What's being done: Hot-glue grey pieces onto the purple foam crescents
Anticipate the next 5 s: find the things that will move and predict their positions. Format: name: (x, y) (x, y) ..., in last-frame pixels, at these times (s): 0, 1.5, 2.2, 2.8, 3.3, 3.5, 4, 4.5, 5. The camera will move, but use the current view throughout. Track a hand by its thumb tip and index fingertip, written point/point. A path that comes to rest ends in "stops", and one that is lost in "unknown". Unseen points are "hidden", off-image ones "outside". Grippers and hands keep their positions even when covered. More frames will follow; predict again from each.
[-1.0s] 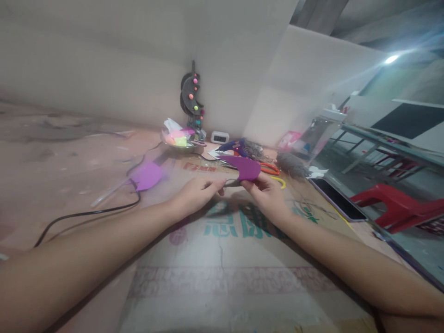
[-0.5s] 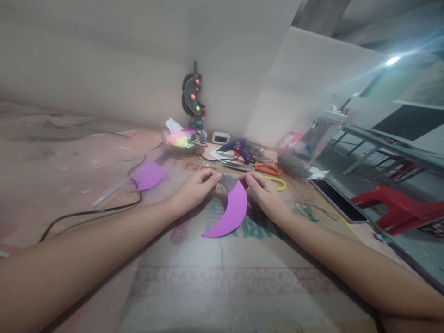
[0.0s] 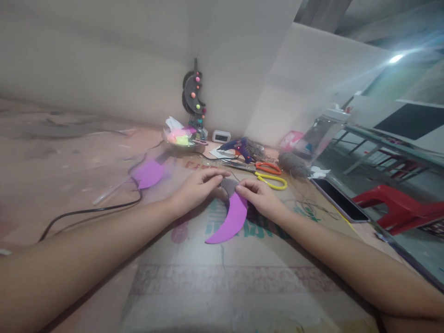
purple foam crescent with grey tip: (236, 214) (235, 204) (234, 208) (235, 207) (234, 207) (234, 207) (234, 206) (232, 212) (229, 217)
small metal stapler: (200, 142) (200, 142) (200, 142) (200, 142) (200, 142) (200, 138) (211, 134) (241, 188) (239, 194)
left hand: (224, 178)/(232, 177) (225, 176)/(224, 185) (226, 178)/(221, 188) (226, 177)/(222, 188) (225, 178)/(222, 187) (224, 178)/(220, 188) (224, 177)/(221, 187) (225, 180)/(219, 191) (226, 183)/(221, 195)
right hand: (234, 187)/(240, 197) (240, 178)/(242, 190) (271, 159)/(269, 158) (265, 164)/(262, 165) (221, 148)/(221, 142) (199, 140)/(202, 135) (219, 139)/(210, 129) (253, 189)/(242, 179) (254, 195)/(241, 187)

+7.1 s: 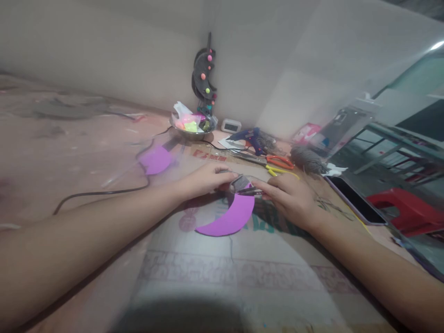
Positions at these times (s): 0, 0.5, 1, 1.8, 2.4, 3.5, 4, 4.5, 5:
small metal stapler: (249, 191) (248, 191) (248, 191) (253, 189) (249, 192) (254, 189) (252, 189) (251, 189) (256, 183)

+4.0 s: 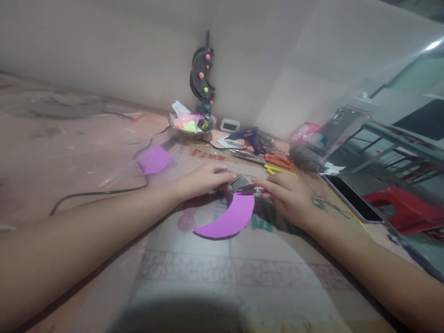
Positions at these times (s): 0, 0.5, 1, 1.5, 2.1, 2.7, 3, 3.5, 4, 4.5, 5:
purple foam crescent with grey tip: (239, 213) (239, 212) (240, 211) (239, 213) (240, 213) (239, 213) (239, 212) (240, 212) (241, 210) (242, 211) (242, 199)
small metal stapler: (250, 189) (249, 188) (254, 183) (251, 188) (249, 190) (247, 192) (247, 191) (254, 183) (249, 152) (207, 121) (206, 125)
left hand: (238, 176)/(230, 186) (238, 176)/(230, 187) (238, 177)/(229, 187) (239, 177)/(230, 187) (239, 177)/(228, 187) (238, 178)/(229, 187) (238, 177)/(230, 187) (238, 177)/(229, 187) (239, 177)/(229, 186) (239, 177)/(229, 186) (235, 165)/(226, 177)
right hand: (264, 190)/(251, 181) (263, 191)/(250, 182) (271, 189)/(255, 176) (265, 190)/(250, 182) (263, 192)/(248, 183) (262, 193)/(249, 185) (262, 193)/(249, 186) (268, 186)/(256, 175) (255, 159)/(246, 147) (208, 124)/(208, 114) (249, 151)/(252, 165)

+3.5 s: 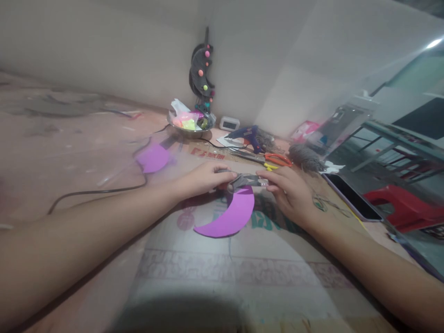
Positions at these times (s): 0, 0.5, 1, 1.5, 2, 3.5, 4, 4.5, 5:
purple foam crescent with grey tip: (239, 211) (241, 209) (241, 209) (242, 198) (246, 193) (241, 190) stops
small metal stapler: (254, 181) (249, 151) (207, 120) (206, 124) stops
blue hot glue gun: (248, 134) (248, 134) (248, 134) (248, 134) (248, 134) (280, 170) (270, 179) stops
left hand: (238, 176)/(229, 186) (239, 175)/(229, 184) (239, 175)/(228, 185) (235, 164)/(225, 176) (235, 161)/(227, 175) (228, 159)/(223, 171) stops
right hand: (268, 185)/(256, 173) (255, 157)/(246, 145) (208, 122)/(208, 112) (249, 149)/(252, 163) (255, 159)/(256, 171) (271, 178)/(272, 183) (263, 187)/(266, 190) stops

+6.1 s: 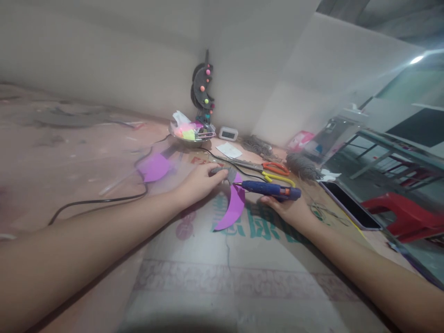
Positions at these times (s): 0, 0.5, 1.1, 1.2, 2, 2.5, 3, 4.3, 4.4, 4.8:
purple foam crescent with grey tip: (237, 201) (237, 202) (238, 203) (238, 203) (239, 204) (243, 201) (242, 200) (243, 203) (243, 204) (245, 212)
blue hot glue gun: (268, 189) (269, 187) (270, 184) (271, 184) (272, 182) (278, 178) (277, 180) (248, 142) stops
left hand: (229, 171)/(223, 182) (230, 171)/(225, 181) (230, 172)/(224, 183) (231, 172)/(224, 183) (231, 173)/(227, 184) (232, 173)/(227, 183) (230, 171)/(226, 181) (233, 173)/(230, 183) (234, 174)/(230, 184) (238, 182)/(233, 192)
right hand: (260, 195)/(266, 199) (260, 192)/(265, 197) (261, 190)/(266, 194) (262, 189)/(266, 193) (262, 187)/(266, 187) (270, 184)/(272, 193) (269, 186)/(271, 196) (247, 144)/(251, 145) (259, 138)/(261, 140) (247, 176)/(236, 165)

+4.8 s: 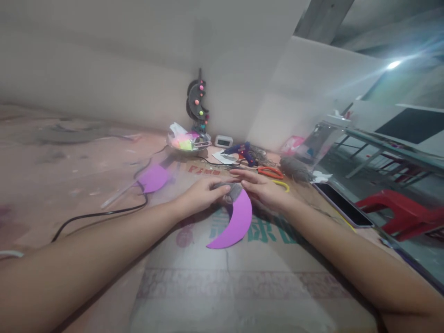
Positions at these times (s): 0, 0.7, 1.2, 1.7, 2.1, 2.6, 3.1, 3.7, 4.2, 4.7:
purple foam crescent with grey tip: (241, 216) (238, 215) (239, 215) (239, 216) (239, 219) (239, 222) (239, 225) (242, 207) (242, 212) (242, 216)
thin grey yarn strand: hidden (240, 202) (246, 190) (242, 197) (244, 192) (243, 193) (243, 192) (247, 184) (244, 182) hidden
left hand: (233, 188)/(229, 197) (228, 186)/(222, 196) (229, 186)/(223, 196) (228, 186)/(221, 196) (230, 189)/(220, 198) (234, 191)/(226, 201) (233, 194)/(223, 203) (229, 180)/(219, 192) (230, 182)/(222, 192) (232, 186)/(226, 194)
right hand: (241, 182)/(231, 171) (254, 201)/(250, 205) (258, 180)/(254, 172) (248, 191)/(246, 191) (248, 190)/(248, 192) (246, 188)/(246, 190) (245, 187)/(245, 189) (254, 172)/(254, 184) (242, 186)/(245, 196) (242, 186)/(243, 194)

